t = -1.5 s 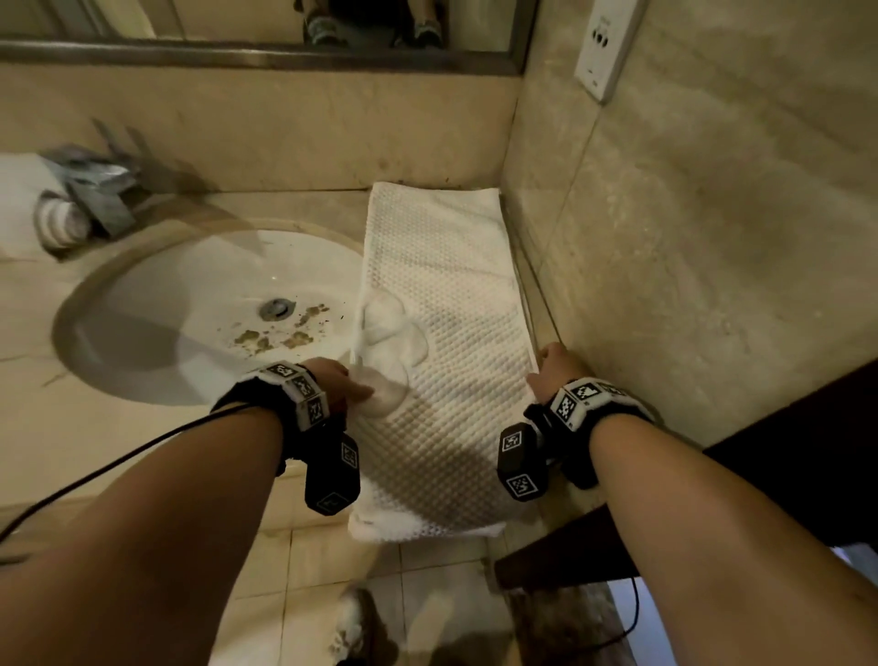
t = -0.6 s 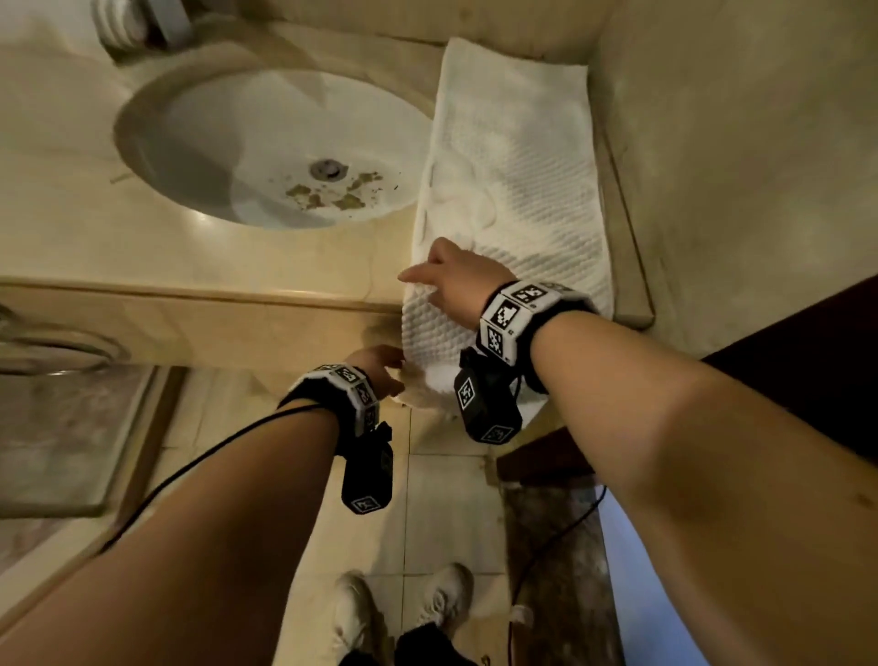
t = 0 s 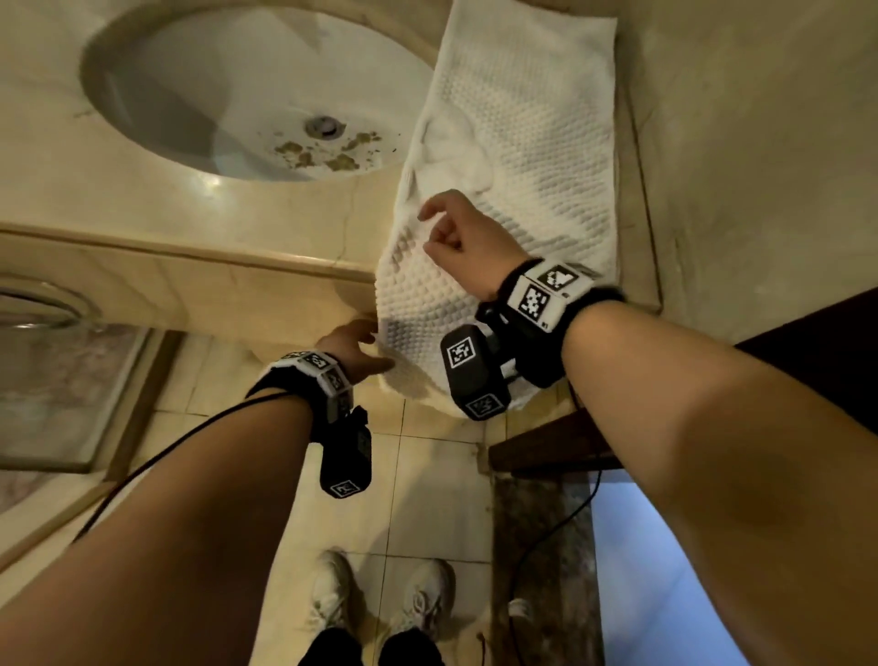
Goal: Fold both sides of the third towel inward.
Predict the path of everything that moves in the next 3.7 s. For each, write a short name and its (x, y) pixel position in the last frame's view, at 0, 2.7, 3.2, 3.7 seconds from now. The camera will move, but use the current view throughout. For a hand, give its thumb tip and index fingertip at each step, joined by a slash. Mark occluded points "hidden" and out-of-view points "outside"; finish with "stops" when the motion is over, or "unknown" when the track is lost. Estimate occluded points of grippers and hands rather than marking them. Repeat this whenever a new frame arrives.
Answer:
white textured towel: (510, 206) (511, 179) (520, 136) (519, 148)
right hand: (430, 243)/(425, 223) (594, 88)/(612, 62) outside (583, 16)/(591, 10)

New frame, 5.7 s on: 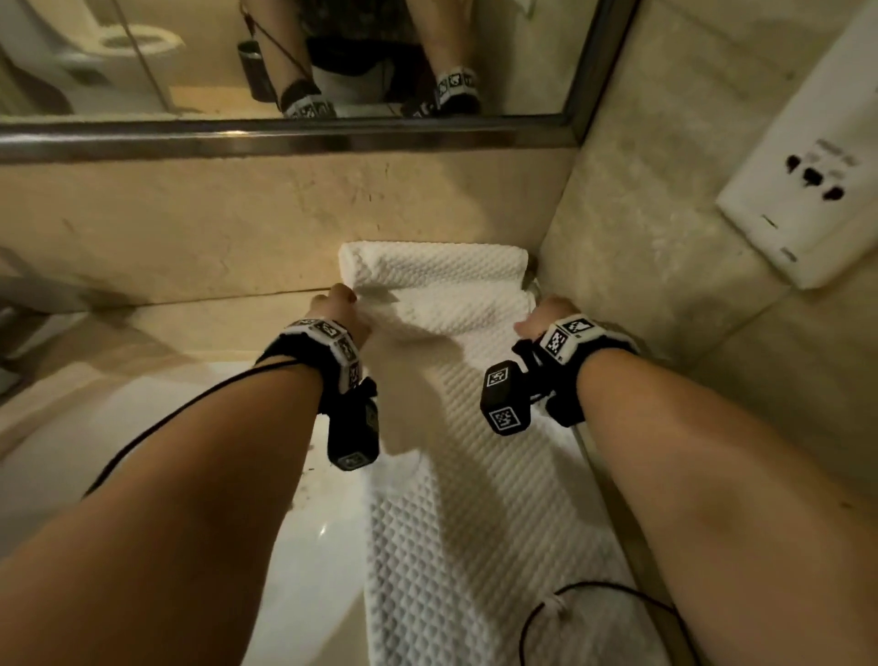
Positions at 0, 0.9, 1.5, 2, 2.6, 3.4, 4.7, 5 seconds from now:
white textured towel: (460, 439) (500, 596) (517, 643) (515, 660) (497, 602) (488, 586) (495, 548) (479, 542)
left hand: (364, 325)/(346, 300) outside outside outside outside outside outside outside/(419, 650)
right hand: (519, 324)/(536, 312) outside/(589, 640) outside outside outside outside outside/(554, 655) outside/(534, 648)

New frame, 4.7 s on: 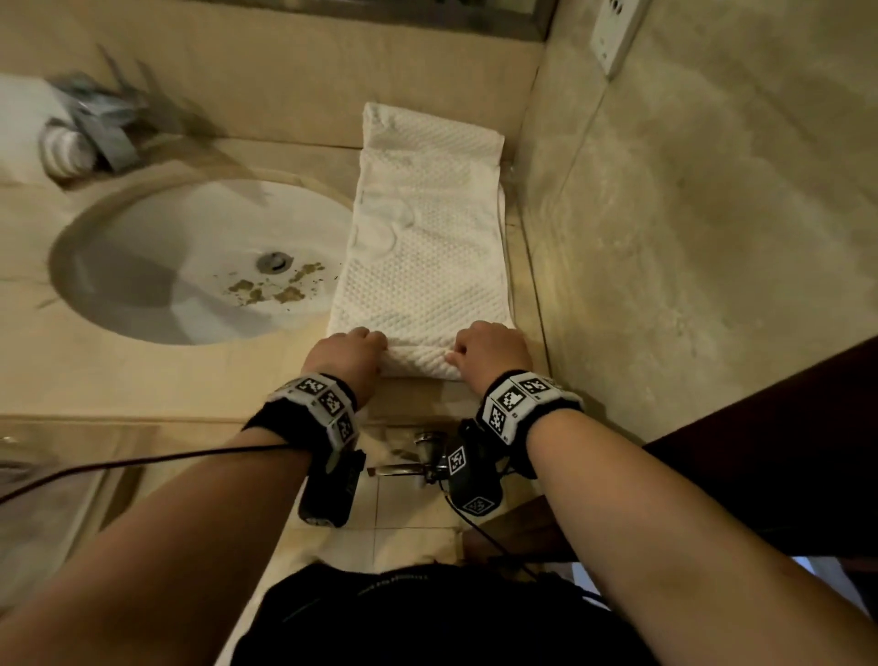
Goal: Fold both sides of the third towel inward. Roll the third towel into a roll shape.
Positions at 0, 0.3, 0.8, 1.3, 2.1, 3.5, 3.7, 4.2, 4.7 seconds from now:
white textured towel: (425, 254) (417, 254) (413, 254) (414, 257) (411, 264) (409, 272) (408, 273) (414, 286) (418, 295)
left hand: (372, 362)/(382, 340) (368, 338)/(372, 327) (358, 344)/(375, 309) (358, 336)/(372, 317) (361, 351)/(369, 325) (366, 348)/(390, 315) (369, 353)/(388, 320) (360, 359)/(380, 305) (368, 374)/(388, 317)
right hand: (444, 348)/(456, 346) (426, 370)/(445, 344) (412, 346)/(439, 335) (412, 365)/(426, 341) (430, 371)/(430, 346) (426, 363)/(428, 319) (435, 379)/(429, 330) (426, 365)/(430, 327) (425, 364)/(443, 344)

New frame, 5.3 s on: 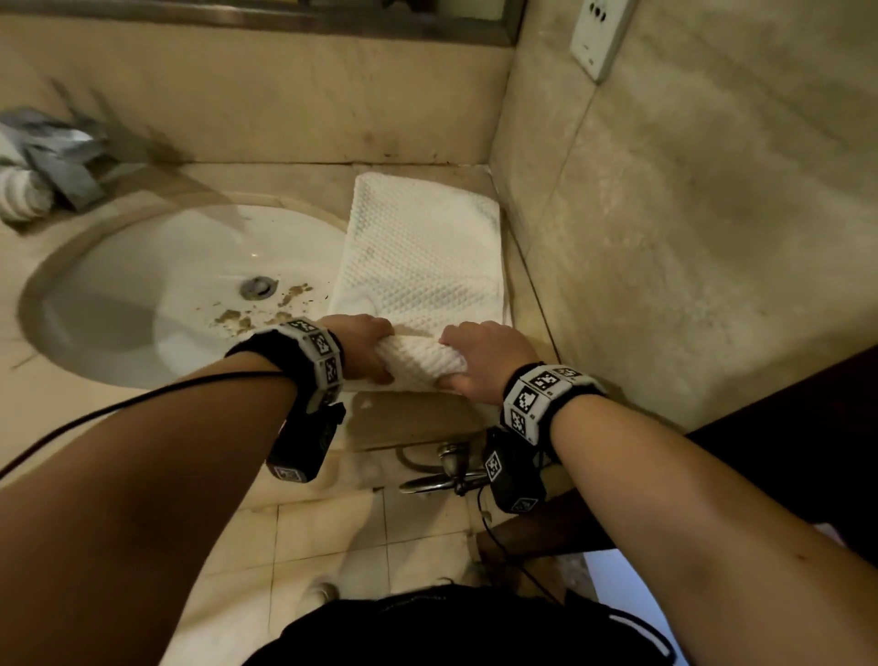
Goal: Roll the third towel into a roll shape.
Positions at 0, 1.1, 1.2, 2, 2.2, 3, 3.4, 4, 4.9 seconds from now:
white textured towel: (420, 305) (430, 329) (429, 331) (428, 317) (431, 316) (427, 334) (419, 332) (413, 341) (421, 337)
left hand: (396, 373)/(394, 333) (380, 390)/(398, 319) (378, 377)/(401, 317) (410, 368)/(405, 308) (413, 355)/(408, 305) (393, 370)/(404, 317) (380, 367)/(405, 287) (377, 362)/(393, 300) (384, 354)/(406, 282)
right hand: (436, 376)/(440, 336) (427, 367)/(439, 351) (427, 368)/(440, 345) (424, 358)/(428, 308) (439, 378)/(439, 312) (448, 376)/(439, 308) (442, 352)/(444, 309) (442, 366)/(429, 313) (446, 366)/(426, 307)

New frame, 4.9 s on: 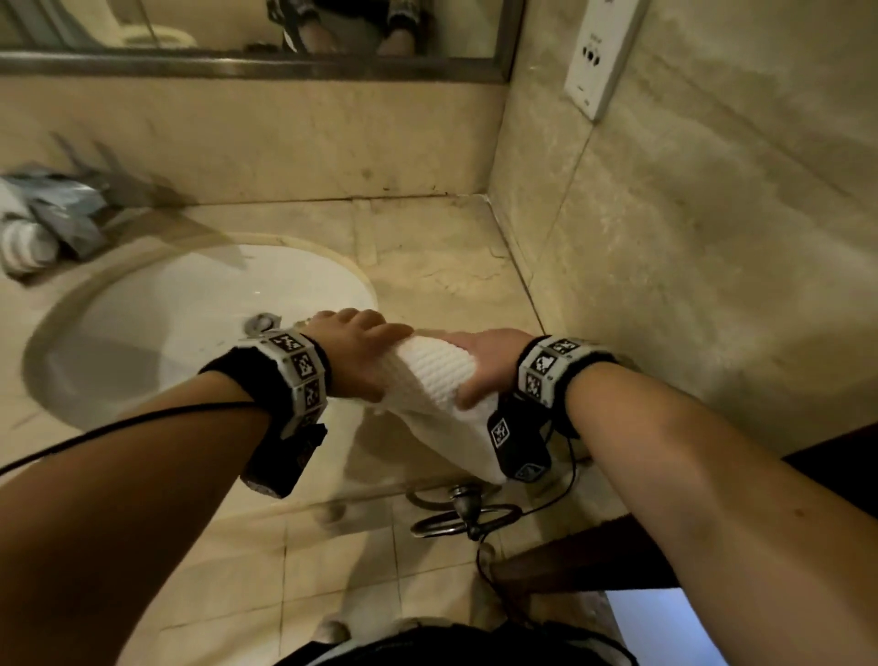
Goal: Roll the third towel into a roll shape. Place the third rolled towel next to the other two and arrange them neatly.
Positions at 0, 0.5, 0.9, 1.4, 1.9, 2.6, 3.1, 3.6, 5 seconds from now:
white textured towel: (428, 378) (432, 381) (420, 368) (337, 328) outside outside outside outside outside
left hand: (390, 398)/(410, 322) (385, 400)/(394, 346) (368, 411)/(384, 314) (273, 363)/(275, 272) outside outside outside outside outside
right hand: (454, 408)/(431, 345) (475, 416)/(448, 321) (469, 391)/(443, 310) (378, 353)/(358, 274) (37, 338)/(5, 255) outside outside outside/(34, 247) outside/(29, 187)

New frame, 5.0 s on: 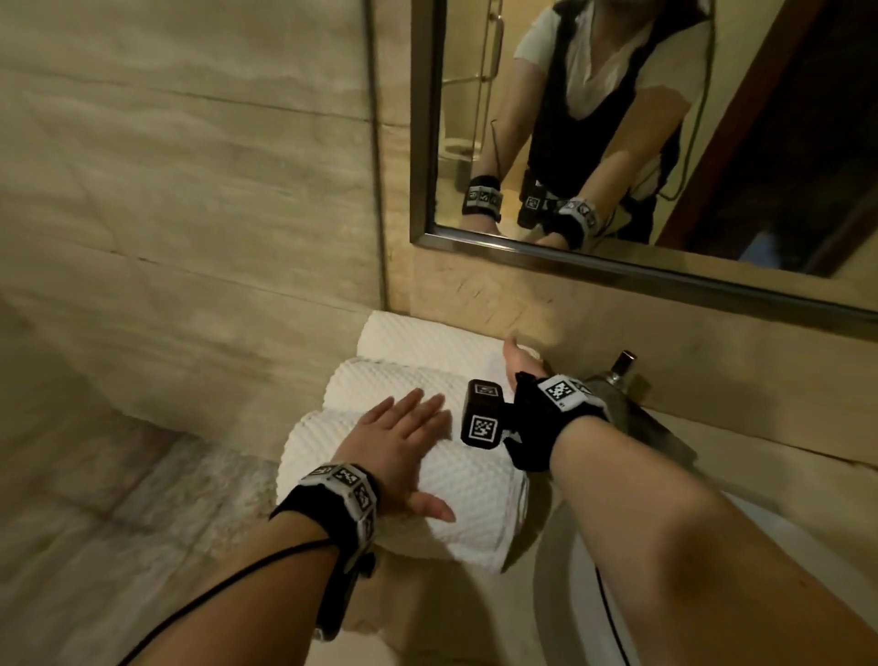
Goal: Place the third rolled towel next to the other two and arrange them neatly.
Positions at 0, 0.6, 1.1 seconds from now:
white textured towel: (405, 488) (402, 485) (409, 449)
left hand: (454, 514)/(453, 403) (373, 491)/(344, 507) (365, 480)/(360, 470)
right hand: (508, 331)/(513, 356) (444, 522)/(454, 562) (453, 495)/(451, 496)

